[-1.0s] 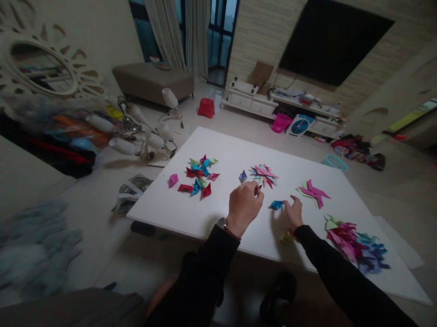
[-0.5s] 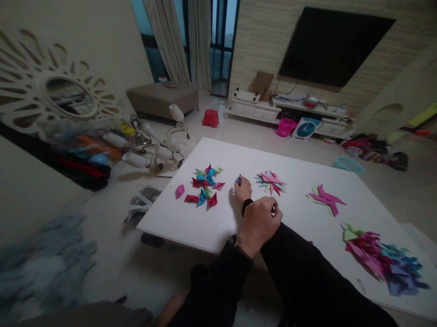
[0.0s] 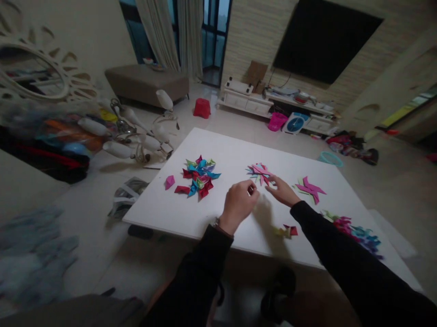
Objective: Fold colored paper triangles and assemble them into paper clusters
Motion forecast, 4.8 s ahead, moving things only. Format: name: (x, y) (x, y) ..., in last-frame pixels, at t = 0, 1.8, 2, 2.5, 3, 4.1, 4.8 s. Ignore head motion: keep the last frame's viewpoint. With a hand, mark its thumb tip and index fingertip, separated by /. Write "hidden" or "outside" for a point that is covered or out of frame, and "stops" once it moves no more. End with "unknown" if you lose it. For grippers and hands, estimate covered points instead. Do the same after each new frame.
bunch of purple and magenta paper triangles: (364, 240) (364, 240) (364, 240) (366, 245) (350, 233) (285, 185) (208, 164)
left hand: (255, 191)/(257, 194) (260, 186)/(263, 189) (271, 191)/(274, 194) (307, 213)/(308, 217) (312, 219)/(314, 222) (280, 198)/(280, 200) (256, 178)/(260, 180)
right hand: (266, 188)/(265, 180) (254, 204)/(250, 192) (291, 214)/(287, 203) (363, 248)/(370, 231) (347, 240)/(342, 228) (293, 195)/(285, 192) (219, 160)/(215, 152)

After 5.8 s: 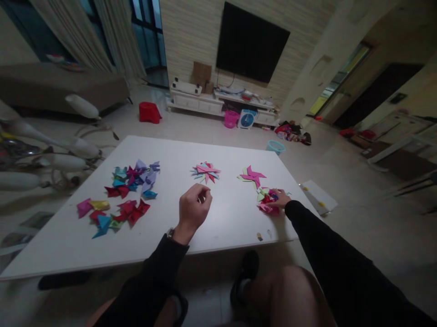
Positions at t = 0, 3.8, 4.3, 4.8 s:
bunch of pink, green and teal paper triangles: (270, 198) (119, 197) stops
pink folded paper triangle: (266, 209) (266, 209) (260, 209) (277, 195)
left hand: (208, 192)/(210, 196) (194, 195)/(197, 197) (227, 215)/(229, 217) (242, 213)/(243, 215)
right hand: (268, 204)/(272, 191) (245, 180)/(245, 181) (263, 213)/(263, 209) (276, 196)/(278, 196)

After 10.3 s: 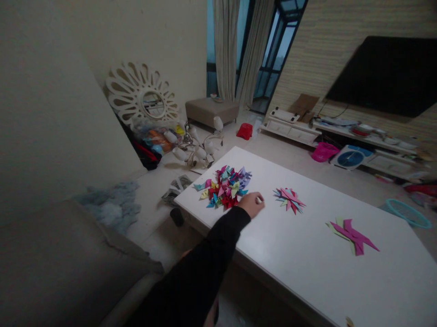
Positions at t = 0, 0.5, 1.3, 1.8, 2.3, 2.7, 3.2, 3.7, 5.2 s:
pale yellow folded paper piece: hidden hidden (305, 233) (288, 214) (289, 216) (289, 218) (291, 221) (291, 222) (293, 218)
left hand: (261, 205)/(261, 202) (210, 197)/(210, 195) (306, 239)/(313, 225) (293, 213)/(286, 210) (290, 219)/(290, 215) (290, 220)/(289, 215) (290, 223)/(291, 221) (290, 224)/(290, 220) (295, 218)/(289, 217)

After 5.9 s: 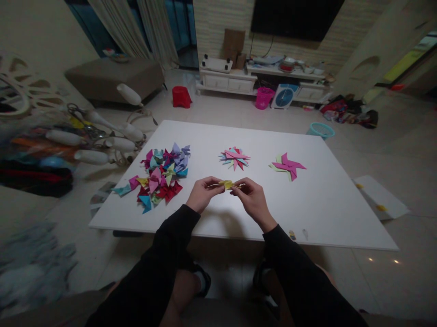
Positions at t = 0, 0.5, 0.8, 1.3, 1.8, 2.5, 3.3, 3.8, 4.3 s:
pale yellow folded paper piece: (227, 184) (227, 182) (225, 183) (226, 184) (226, 184) (228, 187) (177, 216) outside hidden
left hand: (228, 189)/(224, 184) (226, 185)/(220, 183) (225, 186)/(219, 183) (224, 186)/(218, 183) (225, 186)/(219, 183) (230, 190)/(228, 186) (188, 205)/(177, 204) unknown
right hand: (231, 187)/(234, 188) (233, 187)/(233, 185) (233, 189)/(230, 190) (232, 189)/(231, 192) (232, 187)/(231, 189) (232, 188)/(233, 190) (256, 199)/(255, 197) (250, 204)/(249, 199) (243, 206)/(242, 207)

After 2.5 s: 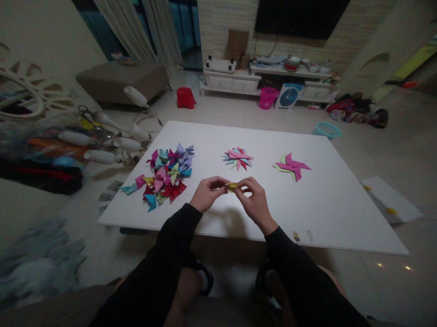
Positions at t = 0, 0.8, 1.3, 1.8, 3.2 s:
pale yellow folded paper piece: (231, 186) (181, 214) outside hidden hidden
left hand: (234, 190)/(231, 185) (192, 204)/(182, 203) unknown
right hand: (236, 188)/(236, 190) (259, 199)/(258, 197) (253, 204)/(252, 199) (246, 205)/(245, 207) (237, 160)/(240, 156)

